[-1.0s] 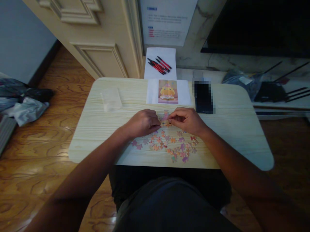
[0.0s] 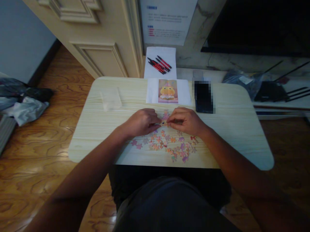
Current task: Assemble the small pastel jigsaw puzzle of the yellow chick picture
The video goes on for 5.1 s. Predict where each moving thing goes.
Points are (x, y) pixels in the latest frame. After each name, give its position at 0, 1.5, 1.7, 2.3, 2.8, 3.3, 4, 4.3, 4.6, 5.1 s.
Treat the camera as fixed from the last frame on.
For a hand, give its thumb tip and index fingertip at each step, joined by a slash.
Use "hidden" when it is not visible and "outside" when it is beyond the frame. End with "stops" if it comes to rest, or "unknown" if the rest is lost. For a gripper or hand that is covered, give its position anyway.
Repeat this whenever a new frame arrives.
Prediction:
left hand: (160, 125)/(159, 127) (162, 127)/(164, 112) (163, 126)/(164, 111) (163, 126)/(164, 113) (158, 119)/(162, 112) (153, 115)/(153, 116) (153, 116)/(154, 117) (157, 118)/(160, 119) (162, 124)/(168, 124) (164, 127)/(171, 125)
right hand: (168, 123)/(168, 124) (169, 127)/(165, 110) (168, 126)/(166, 111) (168, 126)/(166, 111) (175, 116)/(172, 112) (181, 124)/(179, 122) (180, 123)/(179, 122) (177, 121)/(178, 121) stops

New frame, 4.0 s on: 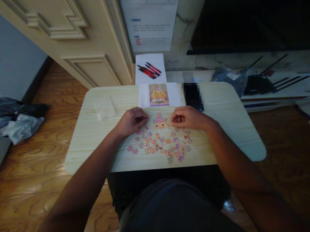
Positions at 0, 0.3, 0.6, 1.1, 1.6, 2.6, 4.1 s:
left hand: (147, 120)/(147, 121) (150, 122)/(153, 123) (156, 127)/(161, 126) (158, 130)/(164, 127) (158, 129)/(164, 127) (147, 118)/(152, 118) (143, 125)/(146, 124)

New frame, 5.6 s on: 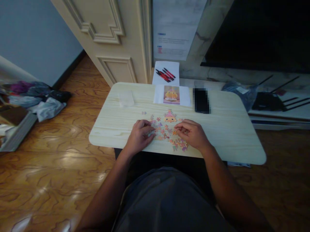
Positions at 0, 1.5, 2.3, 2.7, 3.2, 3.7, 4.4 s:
left hand: (154, 133)/(155, 131) (152, 132)/(153, 130) (152, 133)/(153, 130) (152, 132)/(153, 130) (150, 130)/(153, 126) (152, 122)/(154, 119) (156, 120)/(156, 121)
right hand: (176, 129)/(176, 131) (169, 131)/(169, 130) (174, 128)/(175, 120) (184, 125)/(182, 120) (175, 127)/(171, 128) (171, 130)/(169, 133) (177, 115)/(176, 117)

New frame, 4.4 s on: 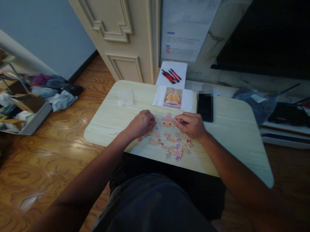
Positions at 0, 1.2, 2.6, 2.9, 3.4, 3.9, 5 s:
small pastel puzzle piece: hidden hidden (156, 121) (156, 121) (163, 123) (175, 115) (169, 120)
left hand: (154, 122)/(154, 124) (157, 124)/(156, 125) (153, 123)/(154, 124) (154, 124)/(154, 125) (157, 126)/(161, 124) (171, 116)/(173, 114) (167, 122)/(169, 123)
right hand: (174, 120)/(173, 123) (177, 118)/(177, 120) (177, 119)/(176, 121) (176, 118)/(176, 121) (173, 121)/(171, 122) (176, 119)/(179, 116) (175, 123)/(177, 123)

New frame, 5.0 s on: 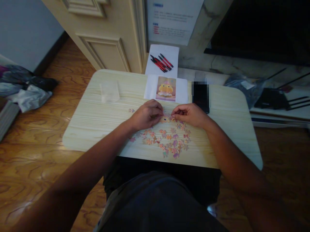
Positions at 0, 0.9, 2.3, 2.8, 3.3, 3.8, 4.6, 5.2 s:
left hand: (161, 117)/(164, 118) (158, 113)/(161, 114) (155, 110)/(158, 110) (152, 105)/(154, 105) (150, 104)/(153, 105) (148, 99)/(148, 100) (136, 119)/(136, 117) (137, 123)/(139, 123)
right hand: (170, 118)/(172, 118) (174, 120)/(172, 119) (168, 129)/(168, 130) (158, 133)/(153, 133) (155, 138)/(150, 136) (162, 129)/(160, 130) (168, 124)/(164, 125) (171, 121)/(165, 123)

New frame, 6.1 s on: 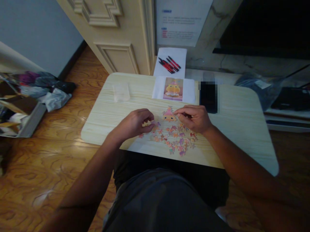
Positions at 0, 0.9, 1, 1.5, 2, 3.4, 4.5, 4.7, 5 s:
small pastel puzzle piece: (153, 122) (170, 103) (171, 104) (170, 110) (174, 113) (173, 111) hidden hidden hidden
left hand: (153, 124)/(151, 123) (168, 105)/(168, 106) (169, 104)/(169, 106) (169, 111)/(170, 112) (173, 116)/(174, 118) (172, 113)/(172, 115) (167, 104)/(167, 106) (167, 104)/(167, 106) (166, 104)/(166, 104)
right hand: (178, 115)/(173, 116) (180, 116)/(180, 115) (180, 117)/(180, 116) (178, 123)/(180, 121) (178, 123)/(180, 122) (176, 123)/(178, 121) (177, 127)/(178, 126) (178, 124)/(179, 125) (182, 125)/(181, 125)

